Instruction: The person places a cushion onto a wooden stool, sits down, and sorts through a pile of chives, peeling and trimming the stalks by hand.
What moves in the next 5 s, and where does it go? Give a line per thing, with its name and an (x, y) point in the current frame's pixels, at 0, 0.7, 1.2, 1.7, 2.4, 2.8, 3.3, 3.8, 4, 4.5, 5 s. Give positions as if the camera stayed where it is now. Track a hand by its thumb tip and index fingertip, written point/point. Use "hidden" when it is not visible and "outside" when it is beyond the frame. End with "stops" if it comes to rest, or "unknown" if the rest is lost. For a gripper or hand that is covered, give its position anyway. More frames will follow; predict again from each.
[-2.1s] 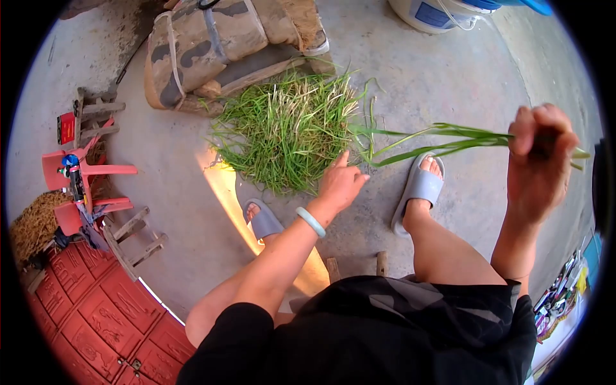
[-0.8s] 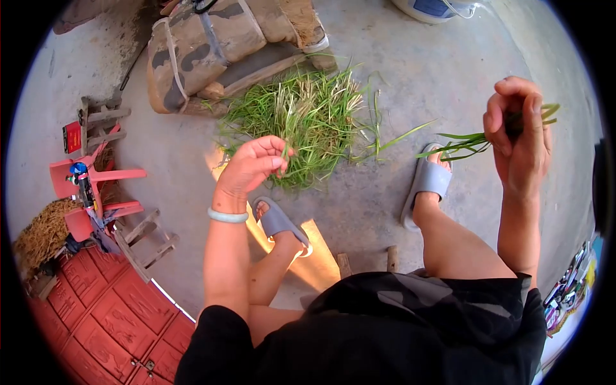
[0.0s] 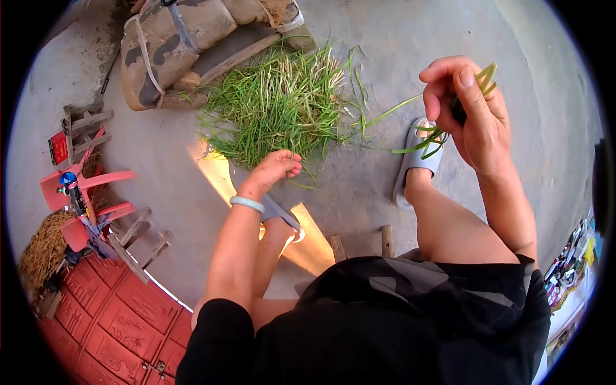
bunch of trimmed chives: (454, 116) (412, 134) (342, 171) (320, 149) (320, 179) (364, 169) (374, 171) (356, 167) (371, 117) (412, 104) (387, 132)
single chive stalk: (295, 166) (286, 188) (300, 180) (248, 196) (268, 194) (304, 185) (312, 180) (314, 174) (307, 169) (303, 161) (333, 161)
left hand: (295, 164)/(299, 161) (287, 191)/(294, 195) (297, 193)/(296, 191) (246, 206)/(254, 208) (270, 204)/(279, 193) (304, 192)/(315, 179) (314, 191)/(322, 176) (311, 187)/(323, 174) (304, 184)/(321, 172) (302, 168)/(332, 159) (330, 167)/(330, 159)
right hand: (464, 66)/(425, 78) (379, 121)/(370, 134) (312, 193)/(300, 174) (291, 159)/(294, 163) (282, 200)/(270, 180) (324, 178)/(307, 169) (336, 169)/(320, 161) (337, 153)/(333, 148) (357, 110)/(352, 102) (368, 111)/(364, 104) (341, 148)/(337, 152)

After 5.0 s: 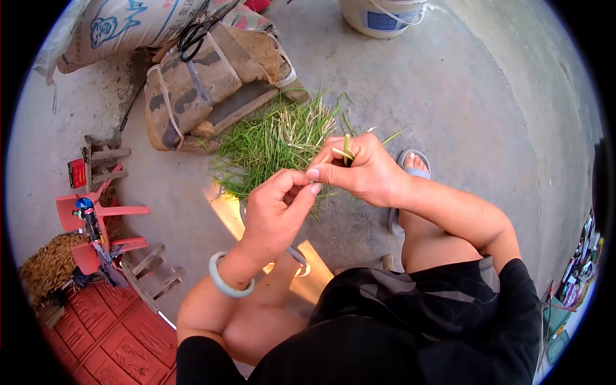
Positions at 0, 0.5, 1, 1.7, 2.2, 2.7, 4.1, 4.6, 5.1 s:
bunch of trimmed chives: (348, 158) (343, 166) (354, 172) (357, 160) (355, 158) (353, 157) (390, 114) (339, 169) (382, 121)
single chive stalk: (313, 183) (307, 184) (313, 194) (316, 181) (319, 181) (317, 180) (301, 183) (314, 182) (338, 168)
left hand: (312, 188)/(313, 183) (304, 189)/(311, 200) (305, 194)/(312, 214) (311, 186)/(320, 195) (315, 186)/(322, 196) (314, 186)/(322, 195) (300, 178)/(313, 186) (312, 173)/(328, 176) (321, 193)/(332, 199)
right hand: (316, 172)/(314, 176) (316, 180)/(309, 180) (327, 191)/(322, 187) (331, 175)/(328, 175) (330, 170)/(330, 174) (326, 170)/(329, 173) (369, 114)/(364, 107) (314, 149)/(305, 167) (378, 79)/(363, 89)

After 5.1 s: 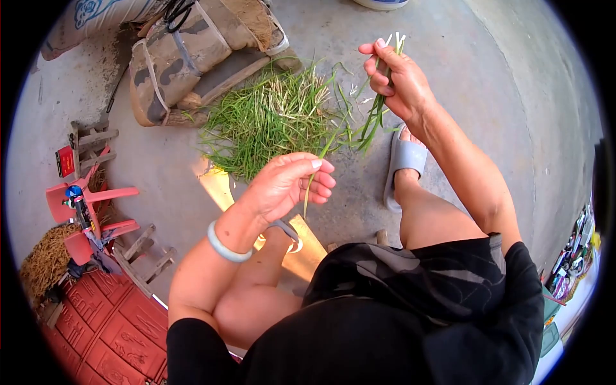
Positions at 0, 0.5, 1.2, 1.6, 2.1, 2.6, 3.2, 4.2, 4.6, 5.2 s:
bunch of trimmed chives: (383, 87) (390, 76) (375, 113) (431, 66) (443, 82) (437, 81) (434, 81) (410, 101) (387, 97) (352, 121)
single chive stalk: (335, 135) (354, 116) hidden hidden hidden hidden hidden hidden hidden hidden
single chive stalk: hidden hidden hidden hidden hidden hidden hidden (169, 167) (240, 151) (312, 135)
left hand: (316, 162)/(329, 168) (322, 174)/(335, 155) (326, 175)/(333, 180) (300, 135)/(296, 133) (244, 148)/(238, 142) (268, 118)/(266, 114) (285, 111)/(283, 106) (145, 169)/(145, 161) (217, 132)/(228, 117) (306, 117)/(314, 102)
right hand: (379, 43)/(363, 52) (385, 38)/(362, 50) (392, 85)/(360, 106) (443, 36)/(413, 44) (453, 43)/(426, 49) (447, 43)/(418, 52) (439, 46)/(412, 58) (399, 63)/(374, 83) (347, 90)/(335, 99) (321, 127)/(324, 136)

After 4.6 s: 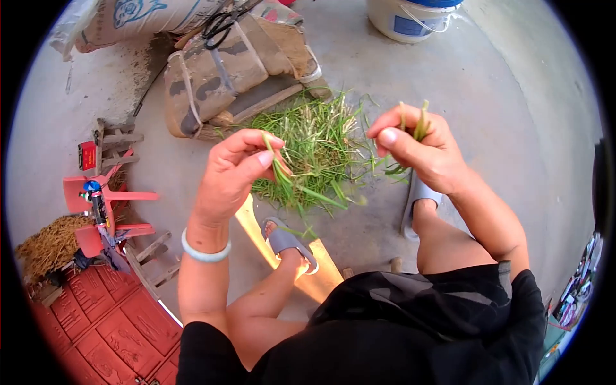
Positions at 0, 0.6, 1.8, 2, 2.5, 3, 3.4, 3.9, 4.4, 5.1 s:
bunch of trimmed chives: (416, 140) (383, 157) (403, 134) (403, 136) (397, 142) (394, 138) (394, 129) (414, 125) (425, 114) (416, 123)
single chive stalk: (284, 176) (348, 167) (367, 147) (362, 158) (364, 151) (356, 168) (336, 169) (375, 150) (393, 123) (382, 134)
left hand: (264, 156)/(275, 144) (344, 151)/(350, 137) (353, 198)/(349, 162) (338, 181)/(325, 135) (363, 155)/(359, 152) (359, 158)/(360, 159) (341, 146)/(345, 147) (367, 188)/(370, 189) (326, 184)/(331, 163) (378, 143)/(385, 142)
right hand: (384, 132)/(373, 138) (356, 161)/(358, 169) (371, 131)/(379, 142) (372, 130)/(381, 142) (370, 141)/(371, 149) (374, 139)/(375, 144) (379, 134)/(380, 127) (389, 108)/(390, 119) (405, 91)/(401, 102) (392, 106)/(390, 116)

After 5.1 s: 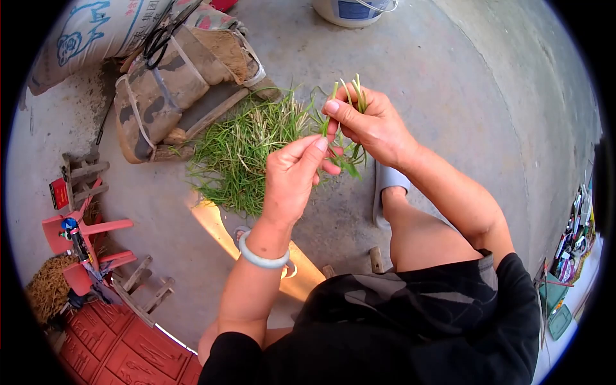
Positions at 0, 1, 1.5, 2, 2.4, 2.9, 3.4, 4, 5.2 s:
bunch of trimmed chives: (361, 116) (379, 99) (376, 103) (376, 102) (369, 94) (378, 92) (367, 107) (368, 101) (395, 103)
single chive stalk: (324, 133) (332, 107) (329, 122) (329, 120) (323, 127) (335, 109) (325, 129) (319, 133) (353, 112)
left hand: (322, 144)/(331, 140) (307, 157)/(304, 115) (335, 170)/(345, 169) (321, 169)/(333, 179) (332, 182)/(341, 181) (292, 155)/(332, 165) (310, 165)/(320, 144) (303, 154)/(318, 157) (321, 168)/(327, 166)
right hand: (330, 101)/(330, 112) (350, 70)/(347, 85) (351, 75)/(347, 87) (352, 70)/(348, 82) (337, 84)/(336, 95) (353, 68)/(347, 80) (341, 82)/(335, 96) (342, 82)/(336, 92) (368, 88)/(359, 96)

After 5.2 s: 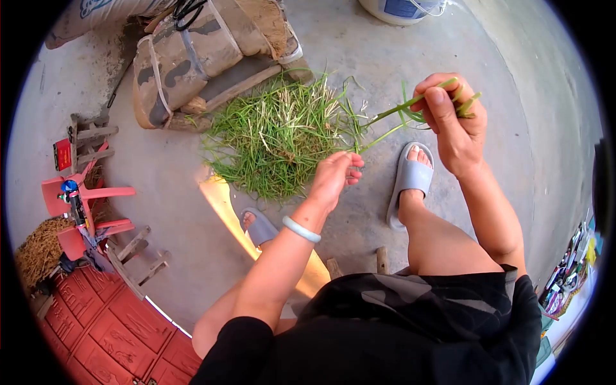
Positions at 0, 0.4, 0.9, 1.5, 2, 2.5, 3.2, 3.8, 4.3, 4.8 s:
bunch of trimmed chives: (457, 110) (449, 107) (434, 109) (434, 127) (427, 127) (405, 141) (402, 123) (406, 133) (401, 140) (397, 142)
single chive stalk: (399, 109) (436, 111) (422, 111) (418, 126) (404, 141) (388, 141) (384, 115) (387, 124) (383, 136) (384, 140)
single chive stalk: hidden hidden (268, 149) (247, 154) (290, 165) (356, 147) (359, 160) (349, 157) (362, 155) (363, 155)
left hand: (350, 159)/(356, 158) (332, 177)/(329, 172) (270, 148)/(269, 150) (252, 163)/(244, 155) (293, 178)/(282, 156) (351, 164)/(346, 146) (357, 169)/(346, 150) (348, 162)/(348, 147) (357, 156)/(358, 155) (358, 157)/(360, 158)
right hand: (435, 89)/(422, 94) (457, 71)/(444, 87) (437, 72)/(426, 88) (432, 90)/(421, 112) (412, 114)/(397, 135) (370, 163)/(378, 149) (386, 118)/(393, 119) (375, 136)/(372, 131) (370, 145)/(375, 156) (373, 149)/(374, 157)

